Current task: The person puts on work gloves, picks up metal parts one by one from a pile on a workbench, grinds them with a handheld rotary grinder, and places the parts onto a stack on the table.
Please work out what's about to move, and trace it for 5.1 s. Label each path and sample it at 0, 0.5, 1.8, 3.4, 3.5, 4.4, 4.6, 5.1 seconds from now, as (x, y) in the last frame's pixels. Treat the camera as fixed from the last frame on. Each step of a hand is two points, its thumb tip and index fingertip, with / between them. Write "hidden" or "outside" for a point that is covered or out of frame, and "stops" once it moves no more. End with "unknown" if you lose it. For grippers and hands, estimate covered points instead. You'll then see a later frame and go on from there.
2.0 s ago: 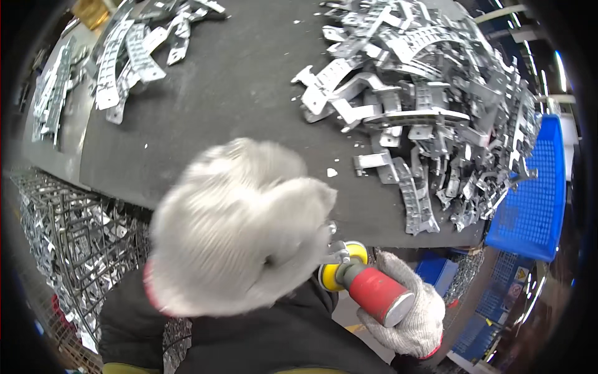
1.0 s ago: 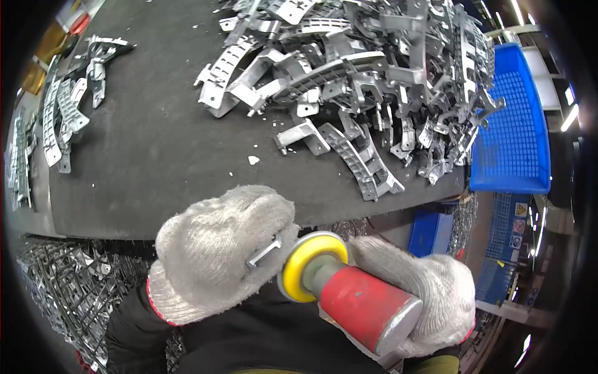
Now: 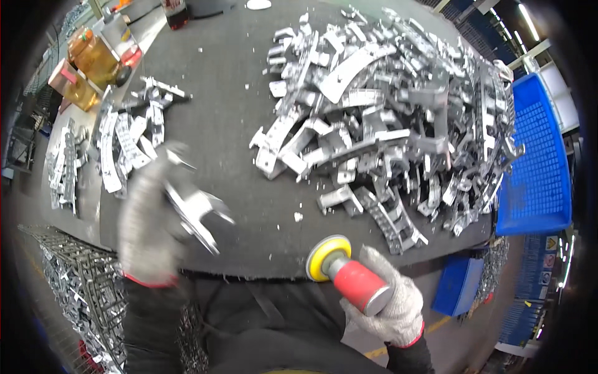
red rotary grinder with yellow disc: (352, 278) (349, 264) (311, 291) (343, 307) (343, 306) (390, 312) (388, 293) (354, 274)
curved metal bracket: (194, 208) (142, 93) stops
curved metal bracket: (301, 71) (301, 71) (273, 275) (306, 278) (307, 280) (286, 261) (248, 246) (234, 241)
left hand: (163, 156)/(186, 155) (252, 71)/(243, 55) (251, 291)/(265, 280) (310, 265)/(317, 256) (309, 266)/(315, 257) (302, 268)/(301, 232) (231, 197)/(248, 186) (204, 182)/(230, 184)
right hand: (342, 307)/(366, 254) (338, 291)/(364, 243) (315, 322)/(320, 259) (338, 327)/(345, 266) (341, 327)/(348, 265) (380, 341)/(400, 289) (366, 318)/(394, 275) (342, 304)/(366, 249)

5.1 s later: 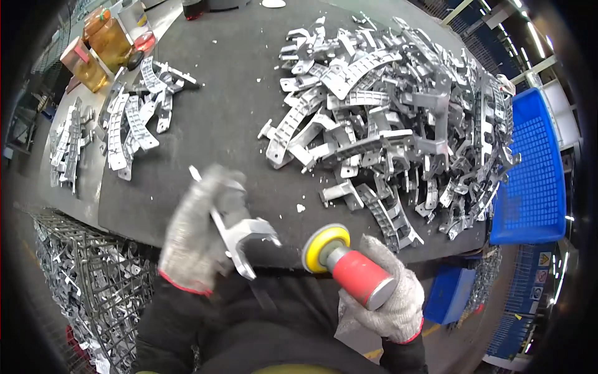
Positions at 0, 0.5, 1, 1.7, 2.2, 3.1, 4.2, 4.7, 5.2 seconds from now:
red rotary grinder with yellow disc: (351, 268) (347, 266) (362, 278) (343, 292) (306, 285) (287, 304) (389, 310) (384, 304) (336, 286)
curved metal bracket: (235, 229) (162, 78) stops
curved metal bracket: (293, 122) (293, 122) (237, 193) (270, 255) (273, 258) (271, 253) (293, 265) (270, 218) (246, 236)
left hand: (212, 167)/(235, 172) (261, 105)/(251, 101) (226, 219)/(247, 198) (241, 270)/(250, 261) (245, 268)/(255, 260) (235, 264)/(246, 254) (282, 248)/(304, 237) (279, 220)/(276, 193) (222, 184)/(233, 206)
right hand: (338, 298)/(364, 244) (337, 293)/(367, 246) (347, 301)/(377, 260) (338, 308)/(361, 264) (309, 310)/(316, 250) (298, 330)/(297, 279) (364, 328)/(379, 276) (368, 327)/(391, 282) (328, 305)/(345, 256)

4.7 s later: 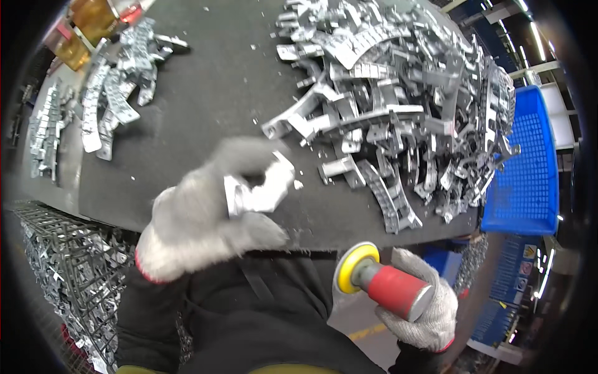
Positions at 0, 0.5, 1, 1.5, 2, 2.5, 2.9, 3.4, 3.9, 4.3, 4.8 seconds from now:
red rotary grinder with yellow disc: (386, 283) (336, 266) (347, 257) (361, 262) (373, 272) (305, 269) (301, 283) (256, 278) (343, 302) (334, 267) (399, 313)
curved metal bracket: (262, 192) (233, 213) (139, 34) (152, 64) stops
curved metal bracket: (303, 109) (303, 109) (303, 109) (303, 109) (226, 210) (255, 246) (258, 240) (269, 233) (229, 241) (286, 246) (288, 264)
left hand: (274, 193)/(268, 162) (205, 155)/(218, 180) (144, 41)/(130, 27) (254, 167)/(235, 161) (196, 205)/(193, 175) (225, 264)/(235, 254) (222, 262)/(230, 260) (228, 258)/(238, 254) (200, 254)/(198, 221) (284, 235)/(296, 219) (286, 243)/(298, 231)
right hand: (370, 308)/(392, 260) (327, 286)/(345, 233) (331, 279)/(360, 235) (342, 285)/(372, 244) (354, 288)/(381, 255) (304, 294)/(318, 231) (303, 308)/(311, 244) (273, 305)/(259, 242) (329, 322)/(338, 275) (331, 290)/(349, 227) (379, 326)/(390, 294)

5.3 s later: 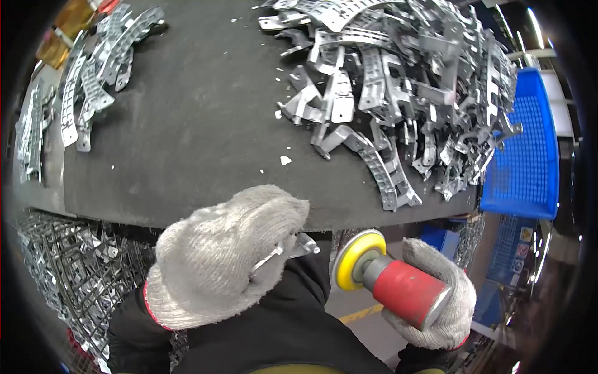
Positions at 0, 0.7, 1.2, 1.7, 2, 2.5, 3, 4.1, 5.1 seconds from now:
red rotary grinder with yellow disc: (396, 283) (374, 248) (356, 227) (316, 232) (328, 239) (338, 247) (354, 254) (299, 278) (370, 270)
curved metal bracket: (282, 251) (231, 188) (205, 176) hidden hidden hidden hidden hidden hidden
curved metal bracket: (328, 101) (328, 101) (328, 101) (316, 87) (308, 78) (245, 165) (255, 202) (255, 225) (305, 208)
left hand: (273, 232)/(289, 215) (211, 129)/(232, 134) (168, 100)/(191, 109) (194, 36)/(206, 11) (262, 56)/(280, 45) (213, 212)/(196, 135) (198, 210)/(224, 179) (211, 252)/(225, 242) (277, 193)/(293, 173)
right hand: (365, 298)/(379, 243) (350, 277)/(389, 222) (334, 262)/(371, 202) (315, 258)/(345, 210) (319, 264)/(347, 217) (325, 273)/(353, 226) (336, 279)/(368, 234) (298, 304)/(306, 238) (353, 297)/(374, 242)

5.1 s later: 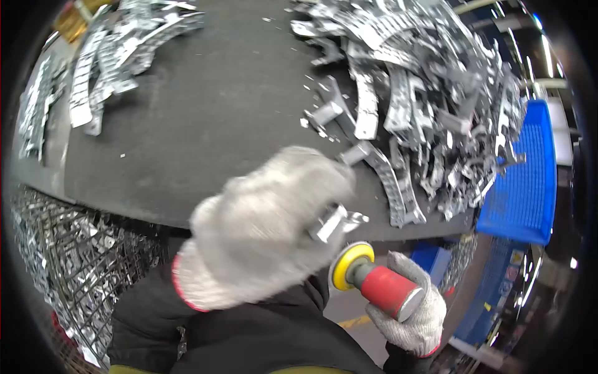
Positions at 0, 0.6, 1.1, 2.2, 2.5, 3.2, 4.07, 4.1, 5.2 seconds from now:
red rotary grinder with yellow disc: (380, 284) (387, 275) (397, 299) (362, 258) (360, 263) (349, 262) (377, 264) (380, 265) (288, 279)
curved metal bracket: (336, 223) (333, 238) (325, 246) outside stops
curved metal bracket: (344, 120) (344, 120) (344, 120) (344, 120) (354, 119) (278, 126) (250, 219) stops
left hand: (316, 207)/(334, 189) (318, 220)/(339, 204) (317, 226)/(338, 202) (111, 13)/(124, 7) (306, 81)/(322, 79) (341, 137)/(334, 125) (220, 254)/(227, 212) (220, 253)/(225, 213) (216, 241)/(229, 227)
right hand: (361, 309)/(387, 259) (375, 306)/(394, 252) (377, 319)/(405, 267) (344, 276)/(381, 238) (345, 283)/(377, 245) (336, 287)/(367, 247) (359, 288)/(392, 240) (359, 290)/(393, 242) (287, 301)/(299, 241)

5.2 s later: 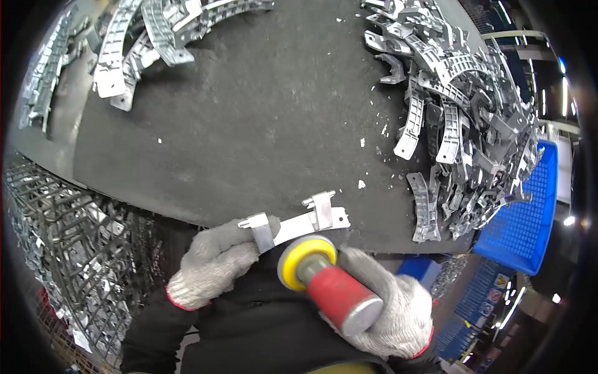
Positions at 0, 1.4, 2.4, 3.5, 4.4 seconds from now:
red rotary grinder with yellow disc: (333, 288) (387, 263) (408, 277) (386, 289) (383, 286)
curved metal bracket: (293, 226) (361, 233) (300, 191) hidden hidden
curved metal bracket: (420, 206) (420, 206) (420, 206) (420, 206) (387, 212)
left hand: (259, 247)/(267, 231) (374, 224)/(389, 209) (321, 137)/(311, 129) (404, 244)/(422, 221) (356, 249)/(377, 233)
right hand: (328, 308)/(348, 253) (373, 286)/(401, 230) (387, 293)/(423, 257) (372, 304)/(399, 276) (368, 301)/(397, 276)

